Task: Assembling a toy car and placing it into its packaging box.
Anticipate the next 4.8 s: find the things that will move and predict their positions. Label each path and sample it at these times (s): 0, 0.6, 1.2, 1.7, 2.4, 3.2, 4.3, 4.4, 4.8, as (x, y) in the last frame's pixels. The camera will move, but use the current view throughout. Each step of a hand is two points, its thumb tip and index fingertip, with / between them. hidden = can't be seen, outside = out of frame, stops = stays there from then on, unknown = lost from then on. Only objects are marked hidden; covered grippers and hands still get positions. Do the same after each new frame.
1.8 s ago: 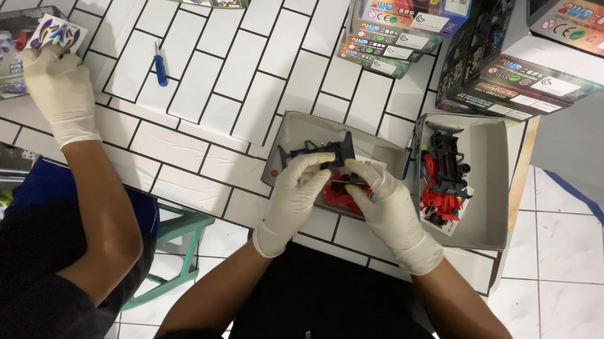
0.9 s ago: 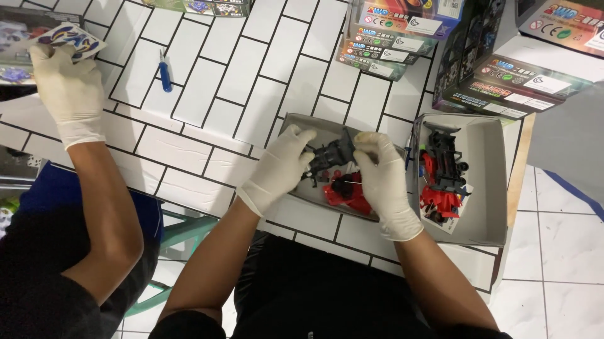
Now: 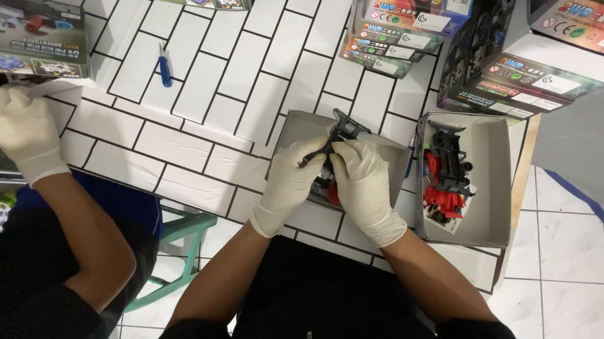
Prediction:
black toy car chassis: (333, 143) (339, 145) (336, 137) (321, 141) (331, 148) (334, 149) (318, 136) (319, 141) (304, 135)
small silver and blue motor: (326, 169) (329, 172) (328, 164) (321, 163) (324, 175) (328, 178) (362, 178) (358, 175) (335, 162)
left hand: (334, 151)/(332, 136) (338, 152)/(335, 135) (332, 145)/(330, 130) (316, 144)/(318, 132) (323, 152)/(327, 142) (340, 189)/(329, 133) (317, 167)/(318, 134) (311, 157)/(310, 139) (306, 134)/(307, 122)
right hand: (336, 155)/(336, 144) (340, 153)/(342, 145) (351, 148)/(358, 142) (345, 170)/(343, 152) (338, 178)/(338, 175) (342, 180)/(346, 177) (376, 189)/(374, 180) (369, 187)/(367, 177) (350, 167)/(349, 158)

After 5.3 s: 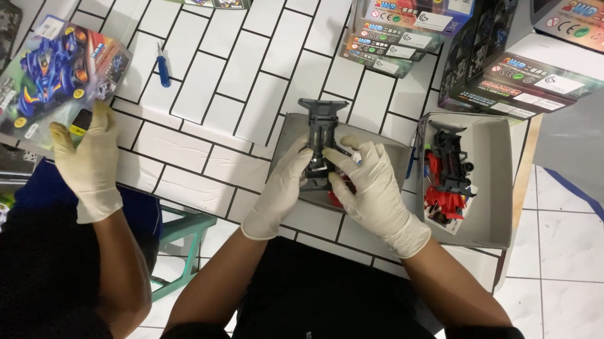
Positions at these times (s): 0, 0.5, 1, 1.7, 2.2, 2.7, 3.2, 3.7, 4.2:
left hand: (316, 149)/(313, 133) (326, 148)/(323, 127) (318, 148)/(325, 125) (322, 140)/(316, 124) (315, 150)/(319, 129) (308, 150)/(316, 133) (307, 154)/(311, 136) (326, 149)/(323, 129) (313, 151)/(315, 131)
right hand: (334, 176)/(326, 152) (331, 175)/(326, 160) (333, 174)/(334, 171) (329, 172)/(319, 155) (325, 166)/(322, 164) (325, 168)/(322, 167) (325, 170)/(324, 169) (323, 166)/(323, 165) (349, 164)/(350, 158)

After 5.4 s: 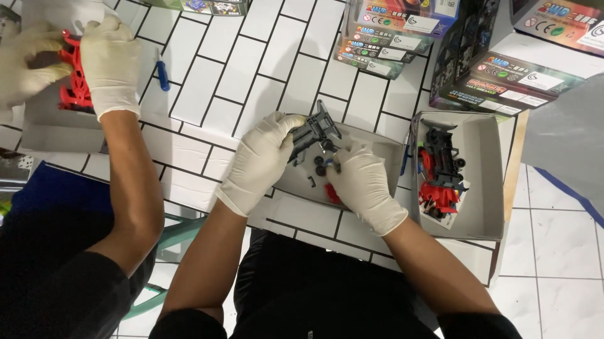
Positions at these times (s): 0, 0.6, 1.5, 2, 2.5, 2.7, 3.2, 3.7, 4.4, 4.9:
black toy car chassis: (310, 135) (324, 156) stops
small silver and blue motor: (330, 161) (346, 179) (346, 193) (347, 198) (259, 170) (271, 169) (298, 168) (319, 167) stops
left hand: (292, 136)/(306, 123) (358, 199)/(358, 158) (355, 199)/(342, 193) (354, 201)/(341, 198) (280, 164)/(284, 161) (314, 171)/(313, 156) (309, 160)/(308, 144) (281, 151)/(276, 147) (280, 150)/(277, 150) (281, 149)/(277, 136)
right hand: (330, 171)/(338, 165) (341, 185)/(338, 167) (352, 178)/(346, 205) (355, 180)/(352, 209) (479, 147)/(458, 171) (374, 167)/(372, 164) (374, 174)/(374, 161) (395, 184)/(401, 187) (396, 177)/(406, 180) (404, 174)/(406, 173)

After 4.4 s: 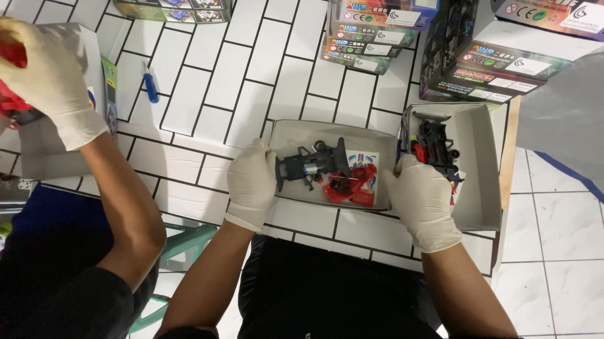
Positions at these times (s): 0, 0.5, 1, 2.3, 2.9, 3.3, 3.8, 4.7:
black toy car chassis: (311, 166) (311, 166) (311, 166) (299, 174) (295, 170) (297, 167) (297, 161) (301, 147)
gray cardboard box tray with car parts: (330, 166) (331, 165) (334, 164) (320, 160) (317, 154) (316, 149) (314, 143) (317, 132)
small silver and blue motor: (311, 168) (311, 168) (311, 168) (299, 180) (300, 176) (299, 172) (299, 166) (303, 152)
left hand: (270, 154)/(268, 155) (272, 154)/(266, 141) (281, 149)/(268, 126) (245, 141)/(248, 119) (250, 151)/(239, 118) (249, 152)/(240, 119) (246, 138)/(243, 114) (249, 132)/(248, 111)
right hand: (389, 173)/(399, 175) (397, 170)/(399, 168) (397, 168)/(404, 167) (388, 152)/(392, 150) (383, 133)/(389, 134) (383, 128)/(388, 126) (371, 114)/(382, 117) (358, 107)/(366, 92)

